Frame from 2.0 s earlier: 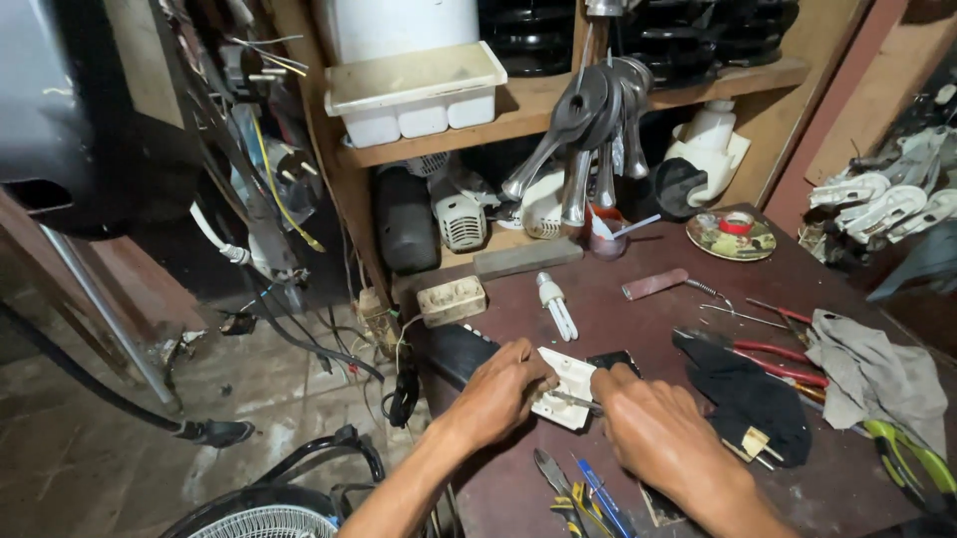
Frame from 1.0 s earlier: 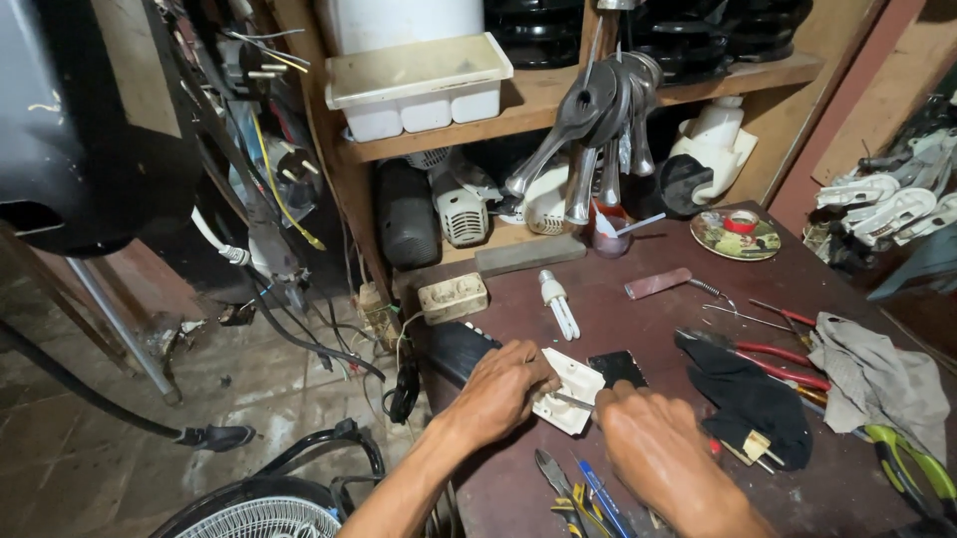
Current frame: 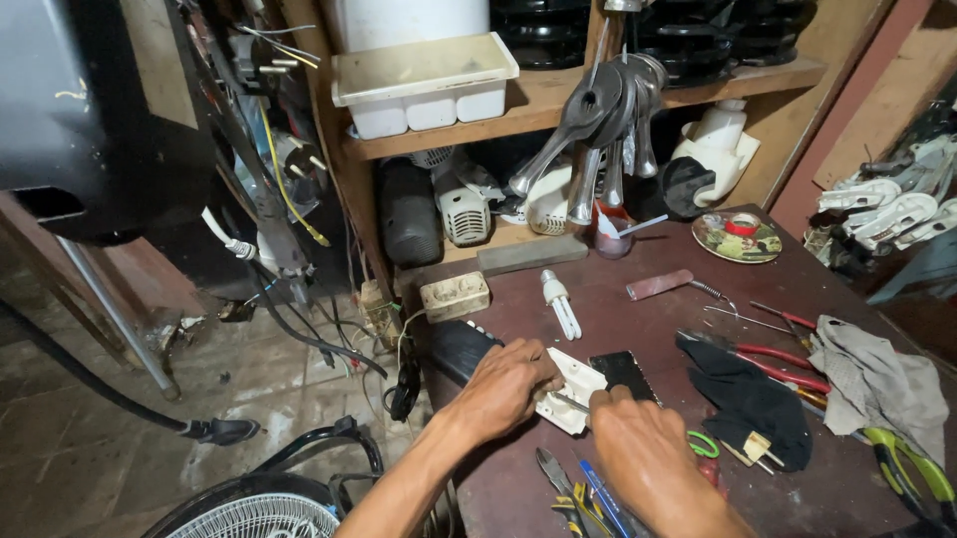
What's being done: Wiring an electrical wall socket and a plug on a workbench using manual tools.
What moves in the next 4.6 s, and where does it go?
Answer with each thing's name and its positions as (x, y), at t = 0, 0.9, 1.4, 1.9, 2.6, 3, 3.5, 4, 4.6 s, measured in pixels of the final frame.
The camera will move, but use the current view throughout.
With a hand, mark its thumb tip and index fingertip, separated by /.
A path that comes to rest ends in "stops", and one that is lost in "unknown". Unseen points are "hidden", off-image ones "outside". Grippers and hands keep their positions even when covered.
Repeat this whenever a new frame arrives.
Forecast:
white square wall socket: (570, 392) (568, 392) (567, 392) (564, 391) (561, 389) (562, 389) (563, 389) (573, 402) (586, 402)
large red-handled screwdriver: (585, 409) (582, 408) (580, 408) (573, 404) (567, 400) (568, 401) (566, 401) (619, 410) (623, 387)
left hand: (553, 384)/(540, 396) (555, 382)/(547, 390) (542, 380)/(545, 395) (540, 381)/(540, 397) (528, 383)/(534, 395) (528, 384)/(534, 397) (530, 383)/(538, 398) (549, 394)/(551, 392) (500, 433)/(501, 441)
right hand: (626, 429)/(606, 416) (620, 426)/(602, 410) (598, 426)/(597, 405) (598, 424)/(596, 419) (598, 417)/(594, 411) (591, 418)/(592, 422) (592, 417)/(594, 425) (578, 436)/(606, 386) (602, 454)/(591, 346)

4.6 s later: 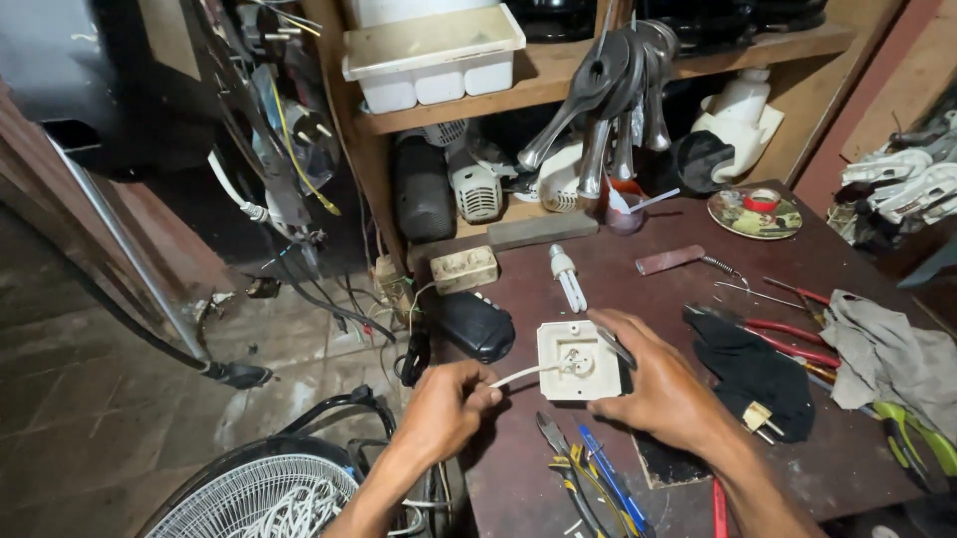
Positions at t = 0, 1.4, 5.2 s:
large red-handled screwdriver: (619, 350) (669, 388) (669, 388)
coiled white electrical cable: (296, 510) (296, 510) outside
left hand: (499, 391)/(500, 399) (434, 370)/(436, 342) outside/(138, 536)
right hand: (597, 414)/(590, 311) (716, 360)/(705, 347) unknown

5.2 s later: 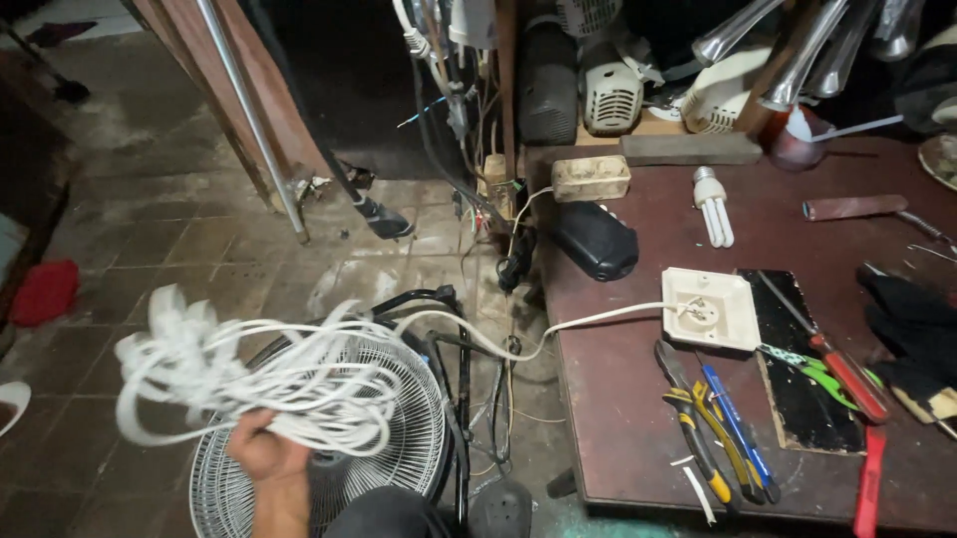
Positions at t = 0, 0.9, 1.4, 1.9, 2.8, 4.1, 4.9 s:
cream two-pin plug: (944, 403) (944, 403) (944, 403) outside (912, 428) (630, 309) (656, 317)
coiled white electrical cable: (277, 383) (321, 402) (356, 417) stops

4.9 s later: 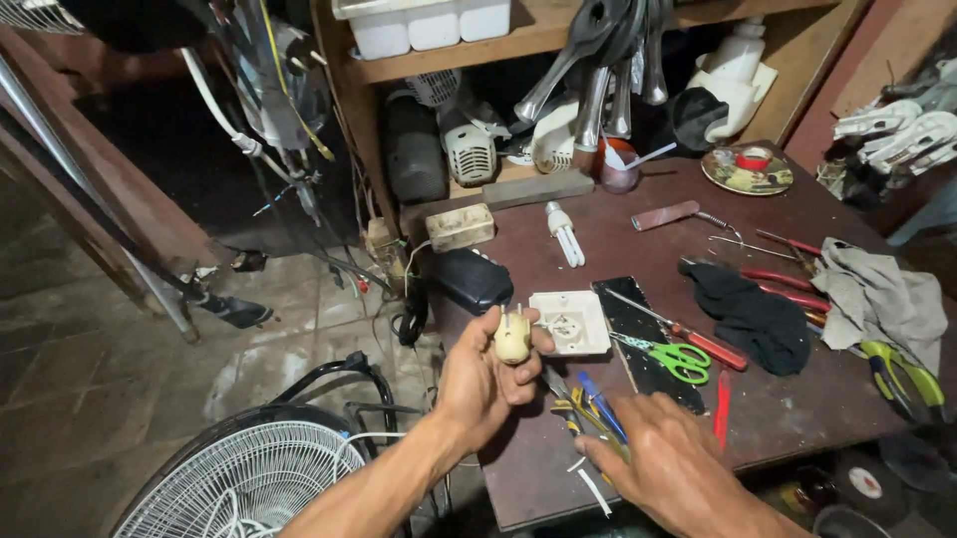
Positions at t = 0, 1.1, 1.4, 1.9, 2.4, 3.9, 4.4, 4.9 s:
large red-handled screwdriver: (680, 330) (680, 330) (680, 330) (680, 330) (670, 316) (627, 390) (633, 395) (640, 404)
cream two-pin plug: (513, 338) (501, 341) (540, 378) (547, 361) (542, 354) (553, 341) (548, 341) (555, 349)
bunch of yellow-handled pliers and blue cutter: (589, 411) (604, 407) (698, 312) (713, 299) (728, 314) stops
left hand: (499, 311)/(532, 320) (479, 324)/(515, 315) (535, 356)/(557, 356) (533, 337)/(557, 338) (522, 332)/(560, 329) (532, 323)/(565, 337) (530, 331)/(562, 333) (543, 343)/(562, 329)
right hand: (584, 445)/(608, 404) (623, 435)/(611, 388) (701, 348)/(717, 309) (707, 324)/(732, 289) (703, 342)/(679, 309) (658, 429)/(635, 378) (669, 433)/(636, 389) (676, 434)/(637, 392)

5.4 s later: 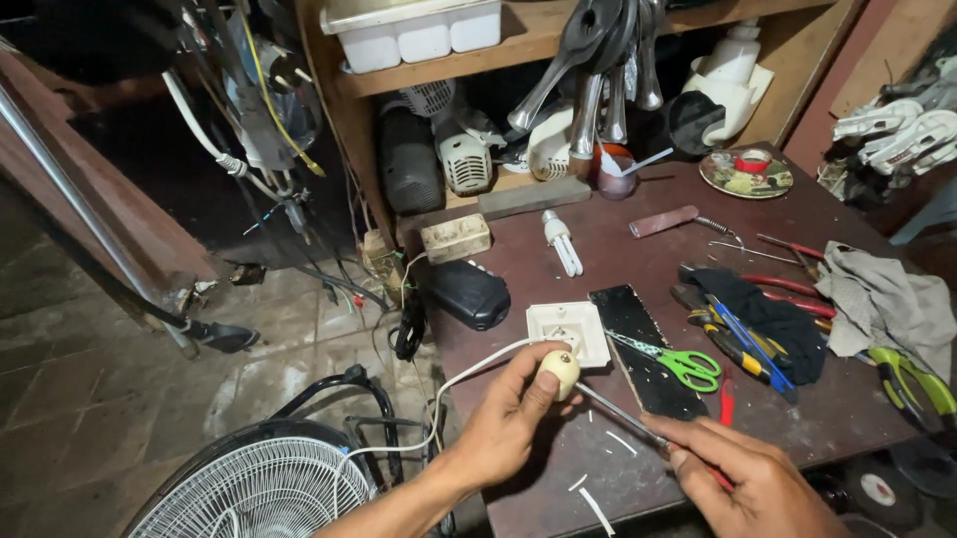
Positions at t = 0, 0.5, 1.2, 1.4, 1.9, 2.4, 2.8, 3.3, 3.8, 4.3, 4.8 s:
large red-handled screwdriver: (661, 444) (653, 456) (703, 367) (702, 373) (691, 378) (690, 378) (690, 382) (689, 374) (681, 382) (669, 383) (650, 377)
cream two-pin plug: (558, 374) (561, 386) (631, 462) (651, 494) (651, 522) (647, 512) (608, 432) (563, 413) (577, 405) (608, 434) (614, 440)
left hand: (553, 379)/(571, 355) (558, 395)/(577, 378) (615, 428)/(658, 449) (638, 460)/(673, 484) (639, 483)/(667, 501) (637, 474)/(664, 492) (616, 452)/(615, 412) (565, 433)/(568, 401) (562, 394)/(588, 383) (591, 421)/(608, 413) (594, 426)/(611, 420)
right hand: (679, 456)/(639, 421) (664, 460)/(635, 446) (719, 401)/(714, 370) (714, 403)/(708, 367) (704, 404)/(695, 370) (699, 401)/(691, 366) (702, 403)/(694, 369) (698, 404)/(691, 369) (688, 407)/(677, 369) (673, 406)/(662, 373) (658, 402)/(649, 368)

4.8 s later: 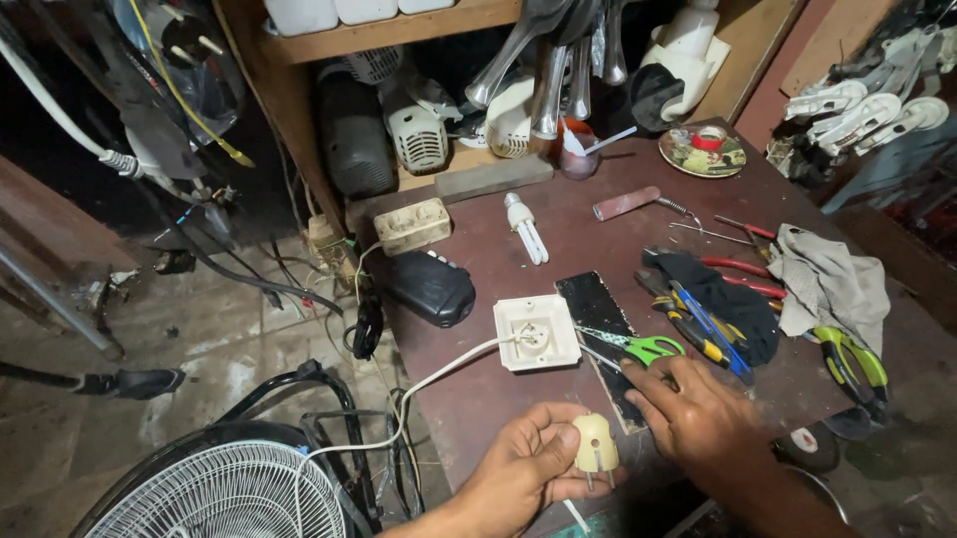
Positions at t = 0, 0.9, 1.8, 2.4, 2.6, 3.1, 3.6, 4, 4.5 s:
large red-handled screwdriver: (624, 371) (642, 383) stops
cream two-pin plug: (594, 444) (522, 386) (532, 390) (554, 416) (546, 408) (548, 406) (541, 405) (531, 411) (513, 407)
small thin red screwdriver: (749, 227) (749, 227) (710, 349) (614, 459) (611, 457) (614, 455) (608, 447) (607, 459) (621, 476)
left hand: (574, 432)/(589, 421) (524, 395)/(516, 362) (512, 376)/(547, 358) (539, 410)/(565, 383) (537, 411)/(559, 377) (546, 409)/(561, 379) (551, 406)/(564, 381) (555, 426)/(545, 404) (541, 411)/(539, 389)
right hand: (633, 399)/(625, 365) (799, 250)/(784, 252) (736, 350)/(699, 337) (649, 470)/(600, 465) (632, 464)/(598, 456) (636, 476)/(596, 450) (645, 477)/(612, 441) (632, 482)/(598, 450) (624, 513)/(591, 449)

